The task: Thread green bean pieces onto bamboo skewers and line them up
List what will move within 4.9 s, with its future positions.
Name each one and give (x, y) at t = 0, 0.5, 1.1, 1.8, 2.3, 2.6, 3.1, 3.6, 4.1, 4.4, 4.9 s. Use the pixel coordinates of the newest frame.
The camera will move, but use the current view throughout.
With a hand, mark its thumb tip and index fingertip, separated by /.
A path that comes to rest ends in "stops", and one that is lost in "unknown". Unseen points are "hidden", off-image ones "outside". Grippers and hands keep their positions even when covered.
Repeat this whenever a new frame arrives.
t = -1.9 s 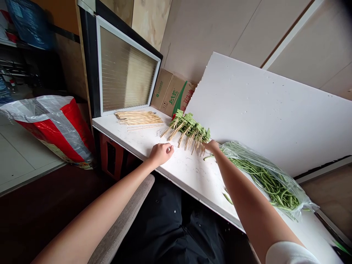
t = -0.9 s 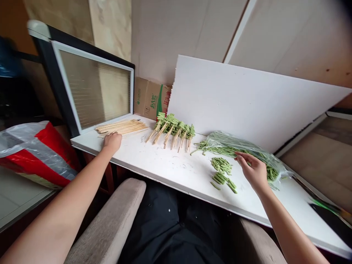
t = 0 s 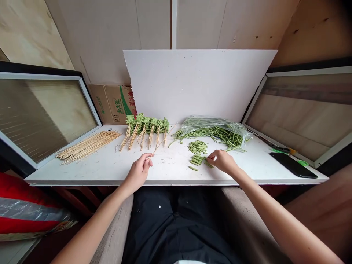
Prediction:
bamboo skewer: (156, 149) (168, 147) (175, 148) (175, 148) (173, 149) (173, 149) (172, 149) (172, 150) (174, 152) (175, 155) (177, 153)
green bean piece: (209, 161) (211, 134) (208, 139) (208, 140) (206, 140) (205, 139) (202, 140) (199, 142) (192, 145) (187, 149) (186, 148)
left hand: (149, 160)/(152, 156) (153, 155)/(156, 155) (151, 156)/(155, 157) (149, 156)/(154, 157) (148, 157)/(153, 157) (145, 158)/(153, 157) (143, 159)/(152, 157) (143, 161)/(152, 158) (145, 163)/(156, 160) (147, 166)/(158, 164) (152, 164)/(161, 165)
right hand: (208, 160)/(209, 162) (211, 135)/(207, 135) (210, 137)/(205, 136) (207, 138)/(203, 138) (206, 138)/(202, 139) (206, 139)/(202, 139) (204, 139)/(199, 141) (201, 140)/(197, 142) (195, 145)/(192, 149) (188, 151)/(185, 154) (187, 151)/(185, 152)

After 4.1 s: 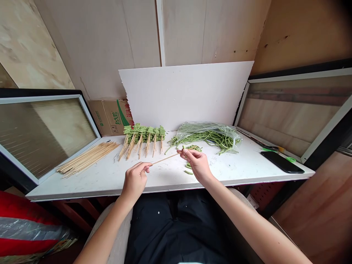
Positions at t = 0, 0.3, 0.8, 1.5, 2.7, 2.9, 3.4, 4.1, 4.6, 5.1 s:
green bean piece: (183, 150) (178, 154) (177, 153) (177, 156) (168, 154) stops
green bean piece: (203, 168) (203, 168) (203, 168) (203, 168) (203, 168) (203, 167) (198, 145) (196, 142) stops
left hand: (141, 169)/(151, 166) (143, 173)/(154, 170) (148, 171)/(156, 171) (151, 176)/(159, 175) (151, 166)/(154, 169) (151, 166)/(155, 169) (152, 166)/(155, 169) (149, 168)/(154, 169) stops
right hand: (185, 150)/(183, 153) (179, 156)/(177, 159) (178, 155)/(178, 157) (177, 157)/(179, 160) (204, 165)/(204, 165) (203, 164)/(202, 163) (200, 146)/(197, 145) (197, 143)/(193, 143) stops

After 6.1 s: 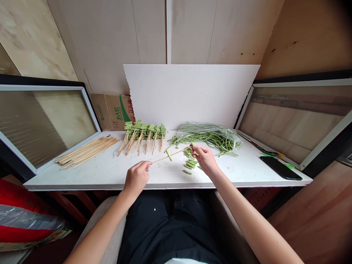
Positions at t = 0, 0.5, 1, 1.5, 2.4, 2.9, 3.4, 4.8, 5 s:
green bean piece: (191, 148) (180, 154) (176, 159) (172, 154) stops
green bean piece: (202, 169) (202, 169) (202, 169) (202, 169) (197, 146) (196, 147) (195, 147) (193, 146) (192, 148)
right hand: (193, 145)/(191, 150) (181, 153)/(181, 159) (176, 158)/(177, 163) (188, 162)/(187, 161) (198, 146)/(194, 147) (197, 145)/(193, 146) (197, 145)/(192, 145) (195, 145)/(192, 148) (193, 145)/(191, 148)

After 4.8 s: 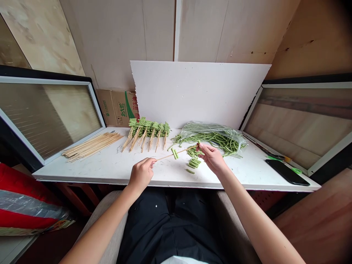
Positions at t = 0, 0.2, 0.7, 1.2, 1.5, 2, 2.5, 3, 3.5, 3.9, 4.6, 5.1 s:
green bean piece: (199, 145) (197, 147) (195, 148) (182, 155) (178, 151) stops
green bean piece: hidden hidden hidden hidden hidden (197, 160) (197, 159) (201, 143) stops
left hand: (146, 167)/(156, 163) (146, 167)/(156, 164) (147, 169)/(157, 165) (147, 169)/(158, 164) (147, 165)/(156, 161) (149, 163)/(156, 162) stops
right hand: (200, 144)/(197, 147) (199, 145)/(196, 147) (193, 148)/(191, 151) (183, 154)/(183, 160) (189, 156)/(188, 155) (198, 158)/(194, 157) (198, 159)/(195, 159) (203, 145)/(200, 145) stops

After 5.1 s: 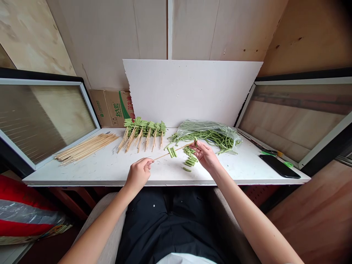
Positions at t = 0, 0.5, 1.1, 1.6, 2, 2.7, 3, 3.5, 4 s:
green bean piece: (196, 142) (194, 143) (181, 153) (176, 150) stops
green bean piece: hidden hidden hidden (193, 158) (194, 158) (197, 143) stops
right hand: (197, 142)/(194, 143) (195, 143)/(194, 144) (181, 153)/(181, 156) (194, 154)/(195, 155) (194, 158)/(194, 159) (198, 144)/(194, 144) stops

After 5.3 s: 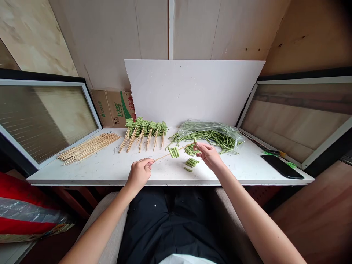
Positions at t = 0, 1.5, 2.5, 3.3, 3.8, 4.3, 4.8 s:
green bean piece: (171, 153) (167, 159) (166, 161) (170, 157) stops
green bean piece: (173, 153) (169, 157) (167, 160) (173, 156) stops
green bean piece: (175, 152) (171, 157) (169, 159) (175, 155) stops
green bean piece: (177, 152) (173, 156) (171, 158) (177, 155) stops
green bean piece: (195, 144) (194, 147) (190, 148) (182, 152) (180, 153) stops
left hand: (148, 163)/(155, 163) (150, 166)/(155, 170) (150, 170)/(156, 173) (149, 164)/(156, 166) stops
right hand: (197, 143)/(195, 146) (195, 149)/(195, 146) (191, 151)/(190, 150) (182, 153)/(182, 155) (181, 154)/(180, 156) (196, 158)/(194, 159) (197, 160)/(194, 161)

